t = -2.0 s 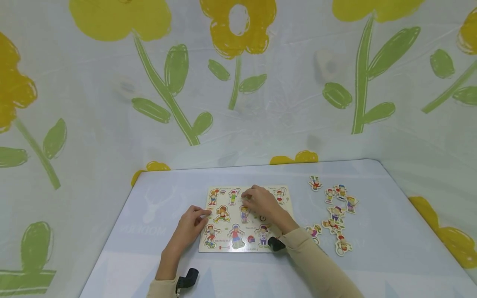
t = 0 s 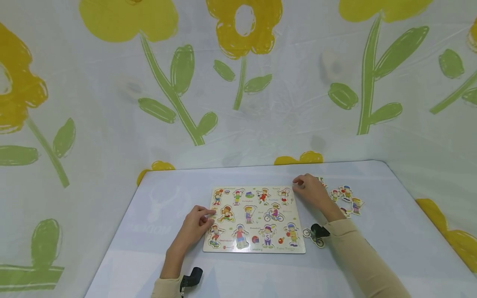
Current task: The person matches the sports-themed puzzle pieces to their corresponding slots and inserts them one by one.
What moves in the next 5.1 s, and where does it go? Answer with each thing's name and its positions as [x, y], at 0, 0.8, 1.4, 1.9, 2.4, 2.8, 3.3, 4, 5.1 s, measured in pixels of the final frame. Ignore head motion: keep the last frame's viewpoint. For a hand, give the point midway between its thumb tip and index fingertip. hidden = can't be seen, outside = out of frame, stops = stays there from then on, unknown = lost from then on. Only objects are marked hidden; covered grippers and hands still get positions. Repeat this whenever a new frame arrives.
swimmer puzzle piece: [321, 181] [321, 181] [321, 181] [321, 185] [317, 185] [316, 185] [316, 185] [314, 186] [312, 196]
right hand: [293, 186] [311, 183] [317, 184] [320, 186] [318, 187] [316, 186] [316, 187] [314, 188] [310, 199]

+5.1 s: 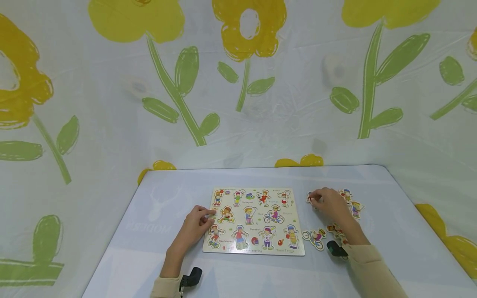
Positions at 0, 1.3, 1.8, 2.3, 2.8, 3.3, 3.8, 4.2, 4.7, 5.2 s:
swimmer puzzle piece: [312, 199] [301, 207] [286, 214] [267, 223] [248, 233] [240, 237] stops
right hand: [310, 201] [297, 208] [284, 215] [263, 224] [244, 232] [236, 237] [236, 237] [236, 237] [237, 238] [243, 236]

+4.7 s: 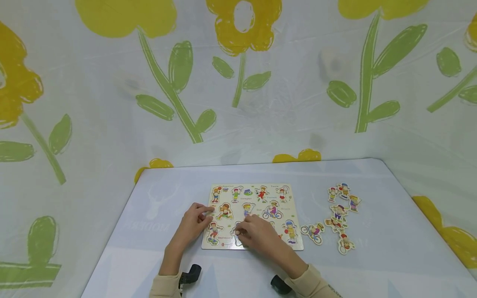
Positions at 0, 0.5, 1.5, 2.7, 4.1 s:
right hand: [235, 235] [241, 233] [293, 202] [330, 195] [332, 195]

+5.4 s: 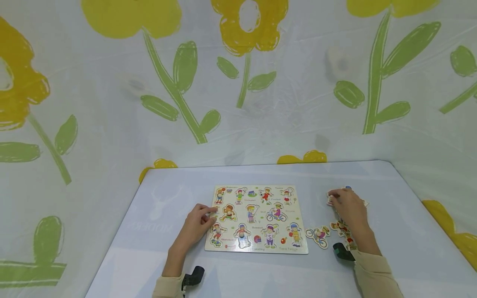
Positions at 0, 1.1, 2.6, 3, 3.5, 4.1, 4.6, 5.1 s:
racket player puzzle piece: [332, 199] [287, 197] [239, 197] stops
right hand: [330, 197] [285, 194] [235, 196] [235, 196] [235, 197] [239, 199] [252, 202] [277, 204]

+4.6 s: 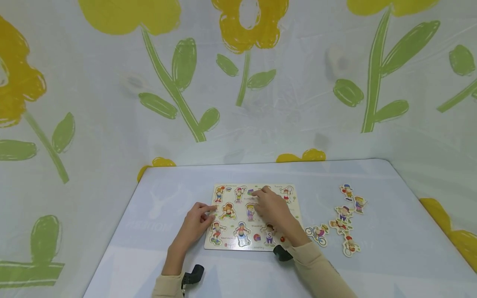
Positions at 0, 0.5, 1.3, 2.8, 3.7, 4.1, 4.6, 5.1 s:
right hand: [251, 201] [276, 202] [317, 199] [360, 207] [361, 207] [361, 206] stops

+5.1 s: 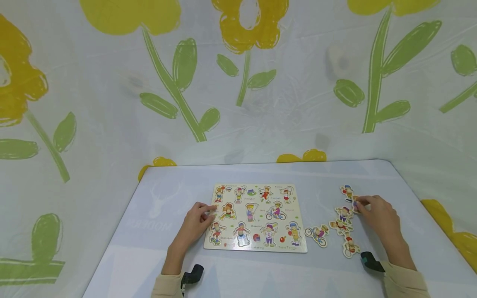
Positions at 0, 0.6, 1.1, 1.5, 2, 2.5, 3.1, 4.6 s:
yellow-haired golfer puzzle piece: [357, 204] [337, 204] [315, 204] [294, 203] [266, 209] [252, 213] stops
right hand: [358, 205] [337, 204] [315, 203] [293, 202] [263, 208] [249, 211] [248, 212] [249, 215]

